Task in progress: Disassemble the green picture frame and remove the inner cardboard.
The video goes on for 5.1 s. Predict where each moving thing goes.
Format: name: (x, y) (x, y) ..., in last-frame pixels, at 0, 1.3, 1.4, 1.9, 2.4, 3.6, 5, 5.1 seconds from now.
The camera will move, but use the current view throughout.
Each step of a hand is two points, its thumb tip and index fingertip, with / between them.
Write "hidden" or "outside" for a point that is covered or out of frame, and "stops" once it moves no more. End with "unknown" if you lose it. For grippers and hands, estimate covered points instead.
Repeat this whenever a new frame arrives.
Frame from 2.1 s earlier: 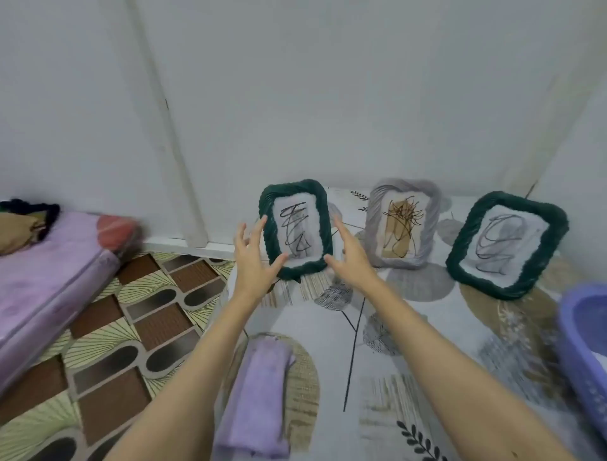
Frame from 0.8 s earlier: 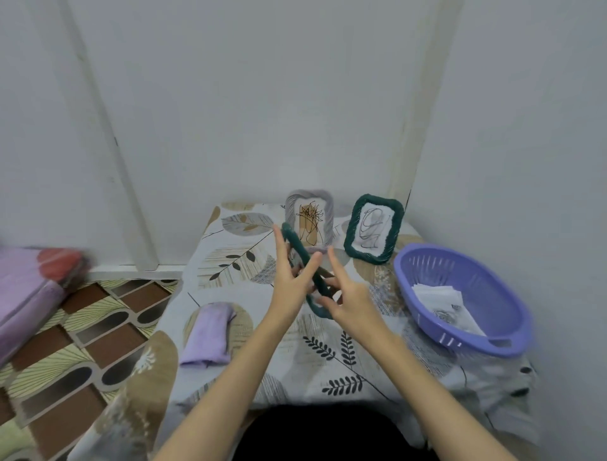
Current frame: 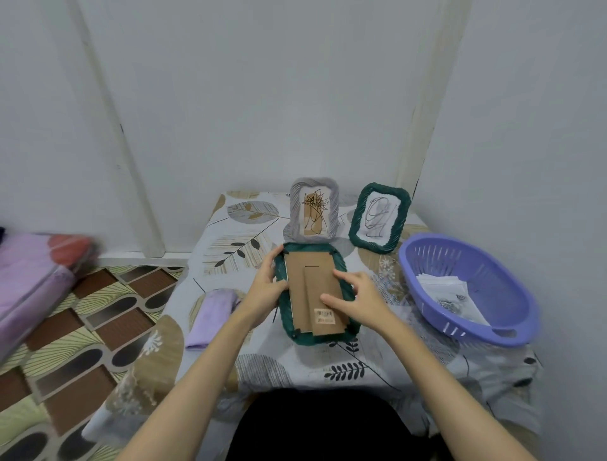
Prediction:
green picture frame: (316, 294) (313, 310) (312, 310) (312, 309) (314, 313) (314, 321) stops
brown cardboard backing: (314, 292) (313, 309) (312, 309) (312, 308) (314, 312) (314, 320) (309, 314) (309, 313)
left hand: (287, 285)/(285, 247) (304, 350)/(296, 336) (305, 350)/(297, 338) (304, 350)/(297, 342) (294, 296)/(289, 284) (298, 278)/(294, 277) (295, 281)/(289, 283) (294, 283)/(287, 290)
right hand: (321, 295)/(332, 267) (327, 355)/(336, 335) (332, 353)/(336, 338) (331, 353)/(328, 335) (332, 294)/(330, 285) (326, 278)/(323, 275) (298, 315)/(319, 296) (297, 315)/(319, 295)

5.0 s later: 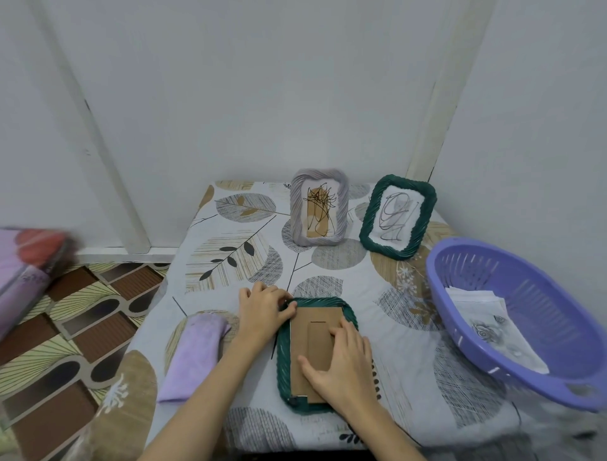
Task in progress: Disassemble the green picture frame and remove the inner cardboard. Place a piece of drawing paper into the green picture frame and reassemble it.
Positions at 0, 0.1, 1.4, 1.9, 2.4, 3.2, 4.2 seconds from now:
brown cardboard backing: (318, 353) (317, 352) (329, 326) (345, 316) (392, 334) (403, 335) (403, 335)
paper with gray drawing: hidden hidden (303, 344) (319, 346) (319, 346) (323, 348) (381, 312)
left hand: (298, 302)/(290, 302) (296, 305)/(288, 310) (295, 326)/(301, 324) (298, 334)/(282, 311) (298, 331)/(304, 315) (305, 337)/(292, 311) (362, 320)/(367, 290)
right hand: (304, 357)/(328, 321) (303, 357)/(328, 320) (318, 332)/(341, 302) (333, 321)/(357, 293) (383, 338)/(405, 314) (331, 342)/(348, 319) (440, 312)/(438, 300)

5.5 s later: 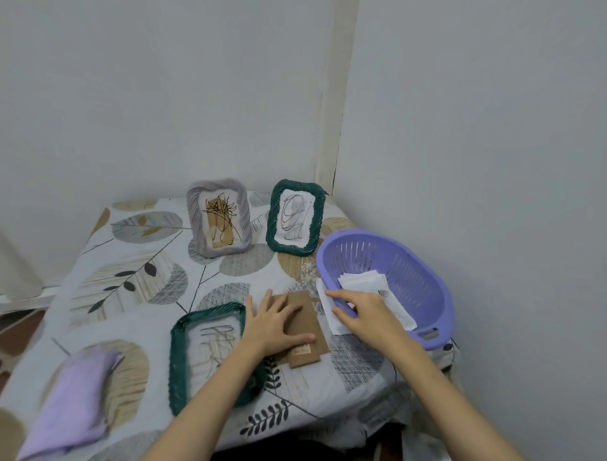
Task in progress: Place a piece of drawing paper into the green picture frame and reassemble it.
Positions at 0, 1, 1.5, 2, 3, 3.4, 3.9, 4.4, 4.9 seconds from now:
paper with dark flower sketch: (384, 299) (384, 299) (384, 299) (371, 304) (382, 290) (338, 261) (233, 301) (201, 352) (198, 362)
left hand: (317, 337)/(303, 298) (205, 381)/(193, 323) (205, 376)/(193, 318) (343, 289)/(328, 265) (346, 296)/(330, 260) (317, 263)/(327, 255) (225, 296)/(216, 264) (192, 362)/(187, 331) (199, 389)/(190, 338)
right hand: (333, 307)/(324, 288) (233, 365)/(237, 335) (236, 358)/(240, 328) (378, 300)/(373, 287) (400, 281)/(407, 292) (349, 256)/(354, 266) (254, 301)/(245, 284) (224, 355)/(229, 320) (229, 372)/(228, 330)

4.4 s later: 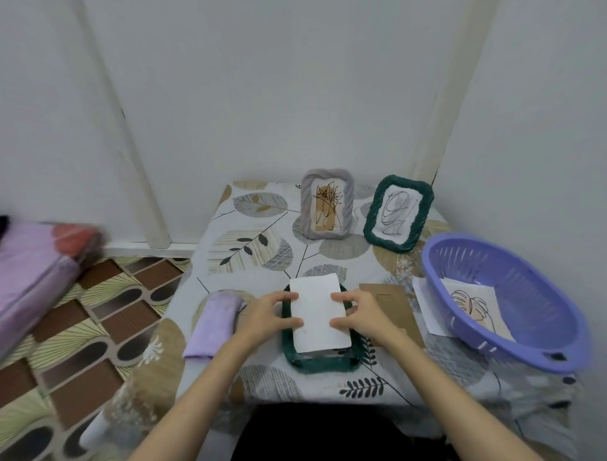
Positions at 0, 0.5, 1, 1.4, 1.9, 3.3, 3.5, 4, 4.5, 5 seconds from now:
brown cardboard backing: (392, 314) (392, 314) (392, 314) (392, 314) (392, 314) (386, 313) (387, 299) (326, 311) (316, 318) (315, 319)
paper with dark flower sketch: (319, 313) (319, 320) (322, 322) (322, 321) (322, 323) (310, 322) stops
left hand: (302, 321)/(298, 295) (305, 346)/(298, 302) (307, 340)/(298, 304) (304, 335)/(300, 305) (308, 355)/(300, 308) (309, 355)/(299, 300) (306, 349)/(299, 299) (304, 348)/(293, 291) (296, 343)/(291, 297) (296, 348)/(293, 301)
right hand: (329, 323)/(333, 295) (331, 339)/(330, 303) (335, 335)/(332, 306) (332, 335)/(331, 305) (333, 341)/(327, 312) (379, 311)/(403, 306) (376, 298)/(402, 287) (315, 306)/(331, 286) (303, 314)/(323, 296) (301, 315)/(322, 299)

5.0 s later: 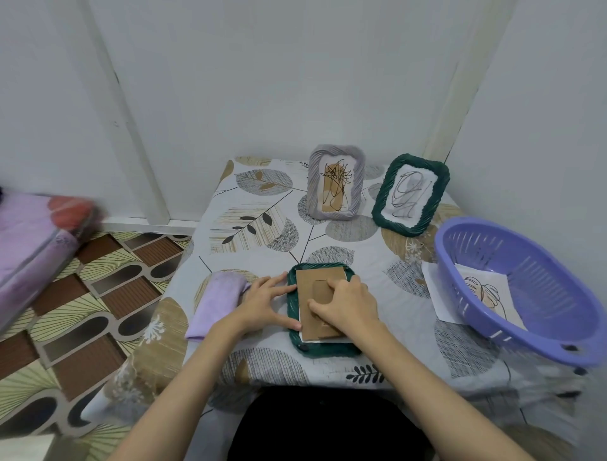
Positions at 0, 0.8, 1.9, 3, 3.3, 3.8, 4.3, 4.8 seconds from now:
left hand: (304, 332)/(299, 284) (305, 331)/(296, 284) (325, 320)/(315, 279) (324, 325)/(320, 281) (324, 326)/(320, 282) (310, 279)/(301, 264) stops
right hand: (308, 298)/(330, 282) (308, 302)/(333, 287) (349, 322)/(343, 292) (341, 281)/(340, 267) (333, 290)/(337, 274) stops

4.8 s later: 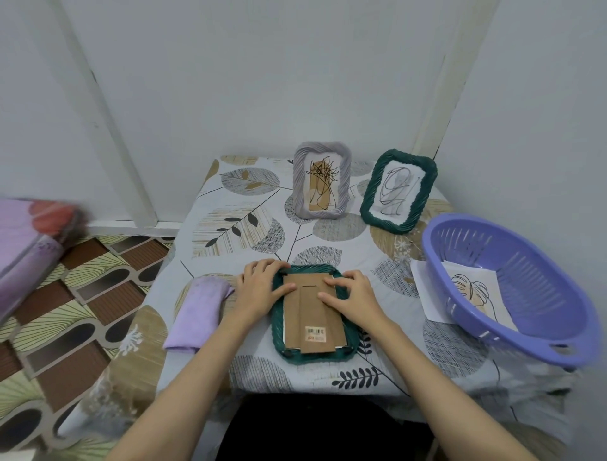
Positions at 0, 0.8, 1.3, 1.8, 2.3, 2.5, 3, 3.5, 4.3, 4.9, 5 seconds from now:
left hand: (297, 283)/(289, 266) (324, 337)/(316, 300) (321, 338)/(315, 300) (323, 338)/(316, 300) (322, 338)/(314, 300) (322, 338)/(315, 301) (308, 329)/(307, 295) (294, 357)/(293, 310) (294, 347)/(293, 311) (295, 345)/(280, 292) (295, 345)/(282, 292)
right hand: (319, 295)/(325, 279) (343, 350)/(336, 330) (342, 352)/(337, 334) (340, 355)/(337, 337) (344, 342)/(338, 331) (341, 344)/(340, 337) (322, 354)/(319, 318) stops

